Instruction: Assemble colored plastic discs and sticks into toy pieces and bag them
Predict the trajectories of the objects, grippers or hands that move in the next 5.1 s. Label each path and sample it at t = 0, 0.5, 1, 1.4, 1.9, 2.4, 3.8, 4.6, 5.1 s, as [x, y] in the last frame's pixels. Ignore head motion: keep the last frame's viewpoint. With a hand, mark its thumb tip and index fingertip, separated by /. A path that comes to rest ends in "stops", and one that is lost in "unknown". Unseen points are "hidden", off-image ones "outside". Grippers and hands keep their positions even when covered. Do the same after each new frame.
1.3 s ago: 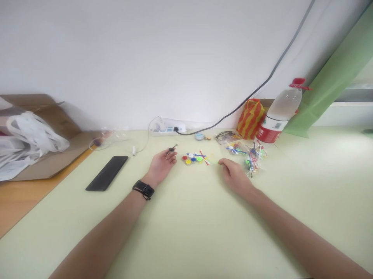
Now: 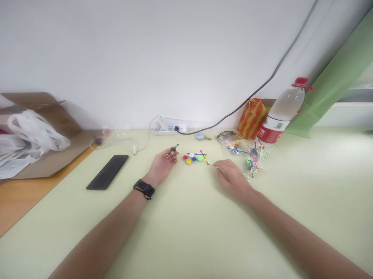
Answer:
black disc-and-stick toy: [173, 150] [173, 152] [172, 160] stops
green plastic disc: [200, 159] [200, 159] [200, 159] [200, 159] [201, 169] [203, 180] [208, 179] [209, 177] [207, 175]
green plastic stick: [213, 164] hidden hidden hidden [213, 164] [211, 173] [206, 178] [212, 182] [207, 177]
left hand: [171, 149]/[174, 148] [173, 149]/[175, 149] [177, 158]/[174, 151] [197, 170]/[200, 160] [207, 188]/[209, 165] [205, 184]/[206, 180] [208, 182]/[212, 179] [211, 182]/[209, 178] [207, 178]/[204, 173]
right hand: [219, 172]/[211, 168] [213, 177]/[206, 169] [213, 178]/[207, 172] [212, 178]/[207, 172] [222, 169]/[215, 166] [222, 175]/[220, 175] [215, 179]/[213, 181] [218, 171]/[216, 167] [226, 167]/[229, 189]

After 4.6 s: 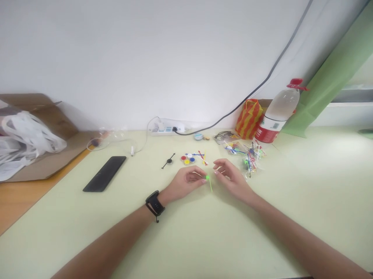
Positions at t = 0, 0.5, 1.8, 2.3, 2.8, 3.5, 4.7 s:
green plastic disc: [207, 177] [205, 175] [192, 162] [200, 174] [203, 174] [208, 176] [208, 176]
green plastic stick: [210, 182] [205, 177] [191, 163] [202, 178] [208, 188] [208, 176] [208, 179]
left hand: [208, 182]/[207, 178] [205, 179]/[202, 174] [190, 160]/[192, 163] [200, 171]/[201, 171] [203, 185]/[210, 187] [205, 179]/[206, 177] [206, 180]/[207, 180]
right hand: [216, 171]/[214, 168] [223, 167]/[227, 189] [214, 178]/[212, 177] [211, 187]/[206, 184] [211, 184]/[210, 186] [217, 171]/[214, 179] [220, 168]/[222, 187]

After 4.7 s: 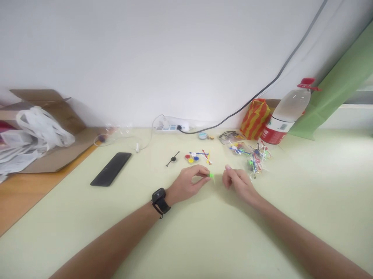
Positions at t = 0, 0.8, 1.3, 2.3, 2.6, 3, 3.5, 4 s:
green plastic disc: [212, 175] [212, 176] [211, 176] [210, 178] [207, 178] [203, 179] [200, 178] [179, 171]
green plastic stick: [212, 177] [213, 182] [212, 181] [210, 179] [207, 178] [206, 178] [201, 177] [182, 170]
left hand: [210, 179]/[211, 178] [210, 181]/[210, 179] [209, 180]/[210, 178] [211, 184]/[209, 181] [209, 183]/[211, 174] [200, 179]/[211, 180] [204, 181]/[207, 179] [186, 171]/[190, 169]
right hand: [225, 167]/[226, 186] [215, 178]/[213, 175] [219, 177]/[223, 151] [215, 179]/[215, 183] [214, 182]/[210, 184] [215, 181]/[209, 172] [210, 176]/[205, 164] [212, 177]/[209, 163]

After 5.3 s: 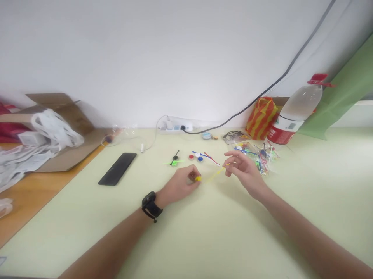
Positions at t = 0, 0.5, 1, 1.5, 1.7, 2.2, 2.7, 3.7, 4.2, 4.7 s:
yellow plastic disc: [199, 179] [210, 184] [209, 177] [206, 176] [205, 178] [207, 182] [207, 178] [198, 166] [195, 162] [193, 161]
yellow plastic stick: [213, 174] [214, 184] [207, 177] [206, 179] [206, 179] [207, 183] [209, 186] [198, 167] [195, 164] [193, 166]
white plastic stick: [213, 163] [213, 163] [213, 163] hidden hidden hidden hidden hidden [210, 165] [209, 177]
left hand: [201, 182]/[200, 179] [215, 198]/[216, 183] [212, 184]/[215, 174] [210, 182]/[211, 176] [209, 184]/[211, 177] [210, 186]/[213, 184] [208, 183]/[204, 177] [196, 166]/[196, 163] [192, 162]/[194, 159] [190, 160]/[192, 158]
right hand: [226, 166]/[225, 158] [221, 171]/[222, 161] [218, 173]/[219, 164] [215, 180]/[212, 175] [213, 178]/[212, 181] [213, 178]/[213, 179] [217, 174]/[213, 170] [217, 179]/[213, 170] [216, 182]/[210, 175] [219, 180]/[212, 182]

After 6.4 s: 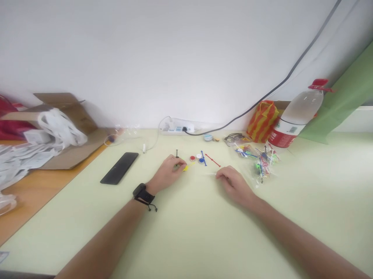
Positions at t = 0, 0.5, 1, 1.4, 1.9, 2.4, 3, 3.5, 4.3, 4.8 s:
yellow plastic disc: [185, 169] [181, 163] [178, 161] [175, 159] stops
yellow plastic stick: [186, 167] [184, 162] [178, 161] [174, 160] stops
white plastic disc: [199, 156] [199, 156] [199, 156] [199, 156] [199, 159] [196, 171] [206, 179] [207, 182] [205, 178] [206, 181]
white plastic stick: [212, 174] [209, 174] hidden hidden hidden [206, 173] [204, 177] [202, 179] [208, 179] [204, 182]
left hand: [185, 165]/[188, 167] [183, 164]/[184, 156] [189, 168]/[193, 159] [197, 176]/[200, 166] [198, 175]/[199, 160] [199, 175]/[198, 170] [210, 181]/[212, 179] [209, 180]/[212, 180] [209, 183]/[209, 177] [206, 184]/[209, 181]
right hand: [224, 178]/[218, 180] [222, 178]/[214, 180] [216, 180]/[211, 168] [211, 178]/[208, 163] [212, 177]/[208, 170] [218, 176]/[213, 175] [217, 177]/[212, 178] [217, 181]/[207, 178] [217, 180]/[210, 177] [215, 182]/[210, 180]

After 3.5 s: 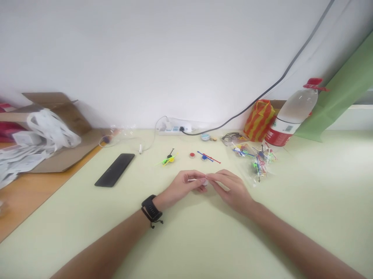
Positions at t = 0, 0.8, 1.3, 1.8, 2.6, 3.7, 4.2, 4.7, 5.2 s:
white plastic disc: [205, 183] [202, 179] [203, 182] [202, 182] [205, 182] [202, 176] [195, 165] stops
white plastic stick: [199, 180] [206, 180] [201, 183] [201, 183] [203, 185] [203, 178] [196, 168] [197, 168] [192, 162]
blue plastic stick: [205, 157] [205, 157] [205, 157] [205, 157] [205, 157] [205, 157] [205, 157] [208, 157] [218, 166]
left hand: [207, 180]/[210, 181] [207, 184]/[207, 178] [204, 185]/[207, 182] [202, 186]/[204, 184] [207, 185]/[207, 183] [203, 178]/[202, 174] [194, 166]/[196, 166] stops
right hand: [215, 182]/[205, 179] [215, 181]/[208, 178] [213, 183]/[207, 181] [210, 182]/[209, 180] [213, 176]/[212, 175] [215, 175]/[221, 192] [217, 178]/[212, 170] [215, 179]/[209, 169] [217, 175]/[213, 169]

